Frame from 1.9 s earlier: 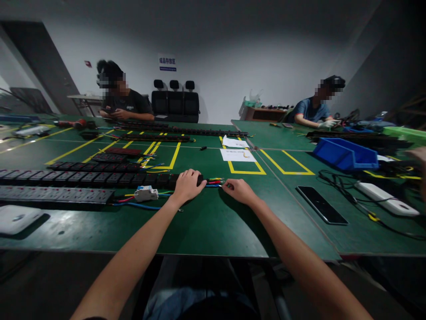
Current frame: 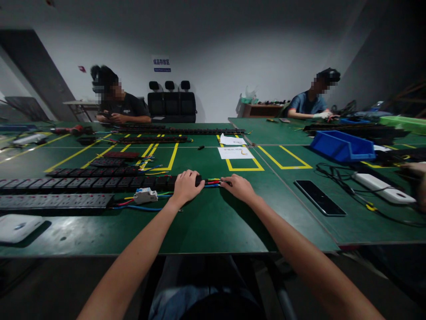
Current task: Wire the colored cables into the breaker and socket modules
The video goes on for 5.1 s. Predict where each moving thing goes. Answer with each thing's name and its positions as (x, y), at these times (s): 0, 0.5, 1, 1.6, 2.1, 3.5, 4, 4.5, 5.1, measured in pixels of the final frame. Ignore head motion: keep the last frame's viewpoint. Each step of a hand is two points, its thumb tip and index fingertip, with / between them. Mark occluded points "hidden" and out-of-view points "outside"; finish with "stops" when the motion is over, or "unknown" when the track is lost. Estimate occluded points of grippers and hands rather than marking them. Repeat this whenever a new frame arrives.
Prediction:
right hand: (221, 183)/(222, 180) (222, 182)/(222, 179) (222, 182)/(223, 181) (222, 182)/(222, 180) (222, 182)/(223, 180) (222, 182)/(223, 181) (223, 181)/(226, 187) stops

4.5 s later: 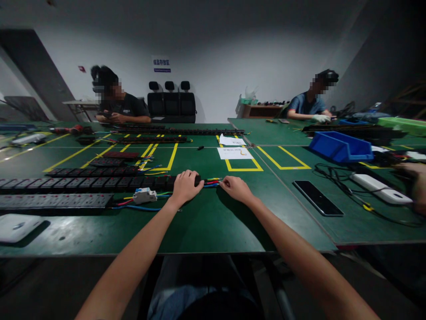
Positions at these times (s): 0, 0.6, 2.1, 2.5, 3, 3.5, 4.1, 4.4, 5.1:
right hand: (221, 183)/(223, 187) (221, 183)/(222, 188) (220, 180)/(223, 189) (219, 180)/(223, 190) (219, 182)/(222, 185) (222, 187)/(215, 183) stops

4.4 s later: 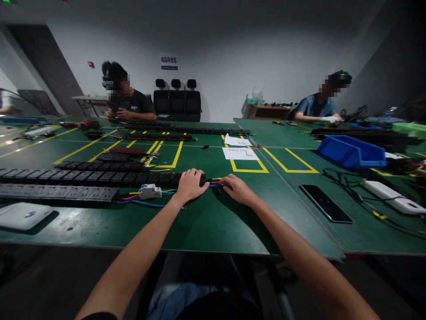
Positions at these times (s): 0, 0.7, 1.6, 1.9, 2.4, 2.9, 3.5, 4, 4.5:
right hand: (225, 187)/(219, 184) (225, 188)/(221, 185) (225, 186)/(220, 185) (225, 185)/(219, 184) (224, 181)/(225, 179) (224, 181)/(230, 189) (223, 181)/(228, 189) (223, 181)/(228, 189) (219, 179)/(226, 190)

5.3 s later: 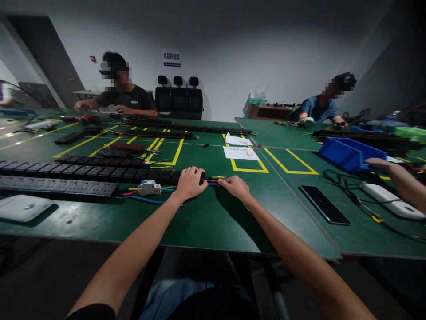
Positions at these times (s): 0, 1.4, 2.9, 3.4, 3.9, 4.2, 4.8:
right hand: (219, 180)/(226, 191) (226, 176)/(231, 186) (226, 183)/(224, 185) stops

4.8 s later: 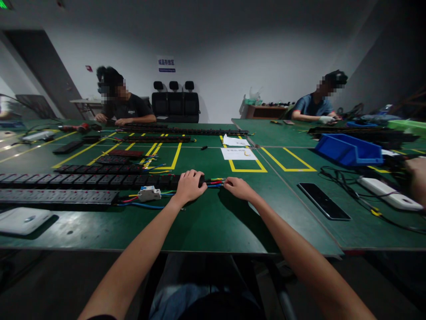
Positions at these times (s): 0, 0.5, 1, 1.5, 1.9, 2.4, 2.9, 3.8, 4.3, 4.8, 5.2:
right hand: (225, 185)/(224, 188) (225, 184)/(224, 188) (225, 184)/(224, 188) (225, 185)/(224, 188) (225, 185)/(224, 188) (225, 185)/(225, 187) (225, 185)/(224, 186) (225, 179)/(225, 177) (225, 182)/(224, 184) stops

